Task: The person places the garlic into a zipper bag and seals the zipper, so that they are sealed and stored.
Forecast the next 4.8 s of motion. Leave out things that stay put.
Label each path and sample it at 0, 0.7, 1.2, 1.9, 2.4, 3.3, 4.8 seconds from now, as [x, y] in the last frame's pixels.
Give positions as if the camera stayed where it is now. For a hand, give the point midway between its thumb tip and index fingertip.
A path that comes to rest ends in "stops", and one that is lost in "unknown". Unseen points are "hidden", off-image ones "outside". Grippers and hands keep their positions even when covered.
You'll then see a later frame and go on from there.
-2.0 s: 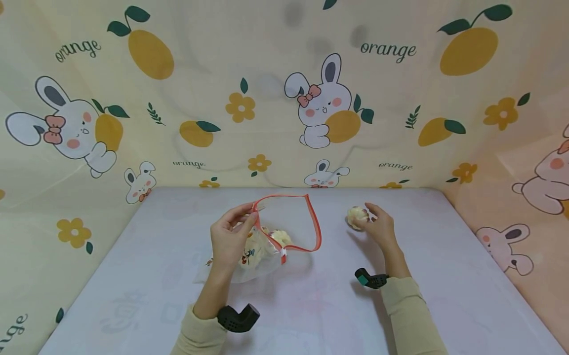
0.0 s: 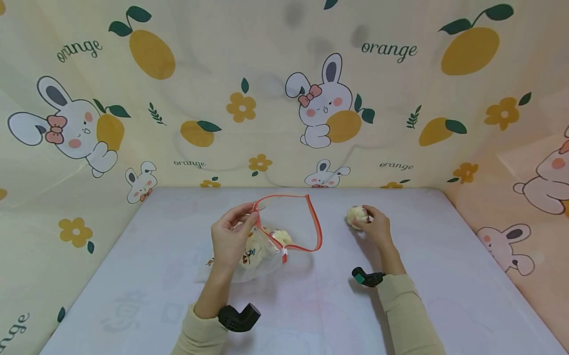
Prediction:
white garlic bulb: [357, 217] [347, 219] [342, 218] [338, 217] [338, 214] [337, 210] [327, 212]
right hand: [364, 213] [354, 216] [350, 216] [345, 214] [345, 212] [344, 208] [333, 211]

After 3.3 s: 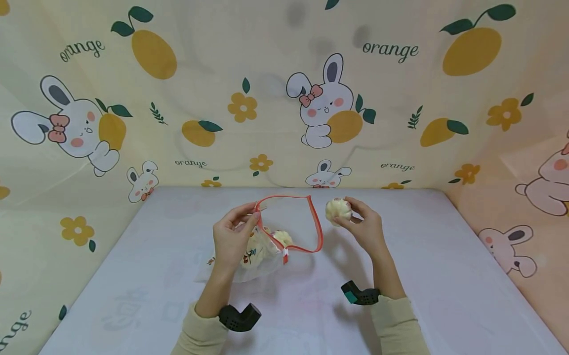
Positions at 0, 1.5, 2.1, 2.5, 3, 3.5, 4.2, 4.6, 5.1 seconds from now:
white garlic bulb: [338, 210] [328, 212] [320, 217] [312, 220] [303, 224] [294, 230] hidden hidden hidden
right hand: [345, 209] [334, 211] [326, 214] [318, 218] [308, 223] [299, 227] [312, 223] [323, 221] [325, 224]

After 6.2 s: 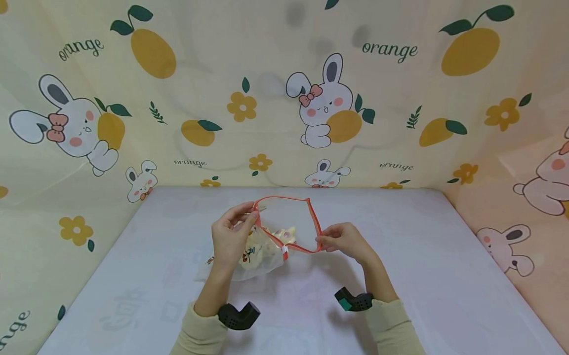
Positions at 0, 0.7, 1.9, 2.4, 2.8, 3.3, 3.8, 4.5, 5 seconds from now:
clear cartoon-print zipper bag with red seal: [262, 242] [264, 241] [265, 242] [265, 241] [266, 243] [270, 247] stops
left hand: [261, 208] [262, 208] [285, 220] [299, 230] [308, 237] [316, 246] [318, 256] [321, 258] [323, 267]
right hand: [323, 240] [322, 244] [323, 240] [323, 238] [323, 236] [327, 235] [330, 237] [336, 256] [339, 275]

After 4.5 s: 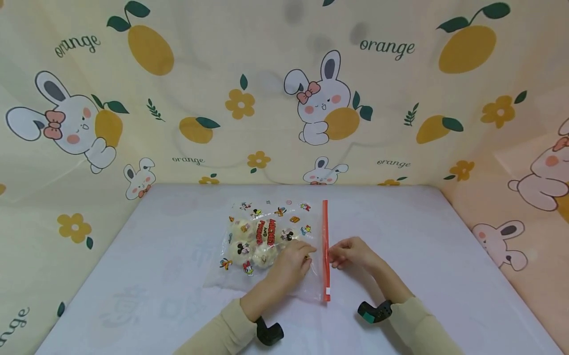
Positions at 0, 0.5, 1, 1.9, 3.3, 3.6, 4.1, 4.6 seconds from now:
clear cartoon-print zipper bag with red seal: [271, 247] [271, 247] [271, 247] [268, 245] [257, 235] stops
left hand: [319, 254] [321, 263] [325, 286] [324, 304] [320, 278] stops
right hand: [334, 253] [337, 271] [336, 285] [328, 291] [314, 273] stops

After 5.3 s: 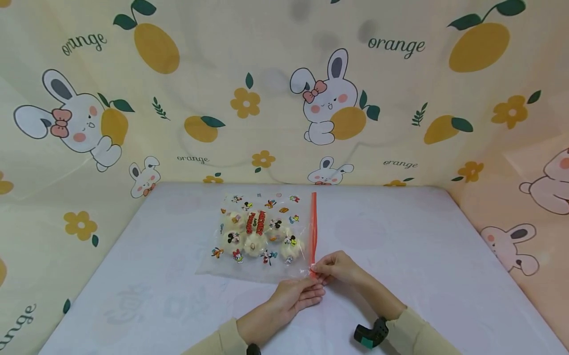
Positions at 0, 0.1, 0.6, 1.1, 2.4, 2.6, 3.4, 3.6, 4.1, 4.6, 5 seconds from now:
right hand: [317, 271] [317, 272] [317, 274] [317, 274] [315, 269] [315, 268] [315, 265] [315, 264] [315, 261] stops

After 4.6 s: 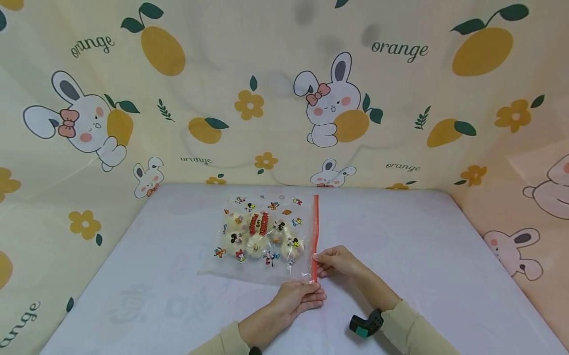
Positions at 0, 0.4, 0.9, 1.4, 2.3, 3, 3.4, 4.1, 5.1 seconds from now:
right hand: [317, 262] [318, 260] [317, 257] [318, 256] [318, 253] [318, 250] [318, 249] [317, 247] [317, 243]

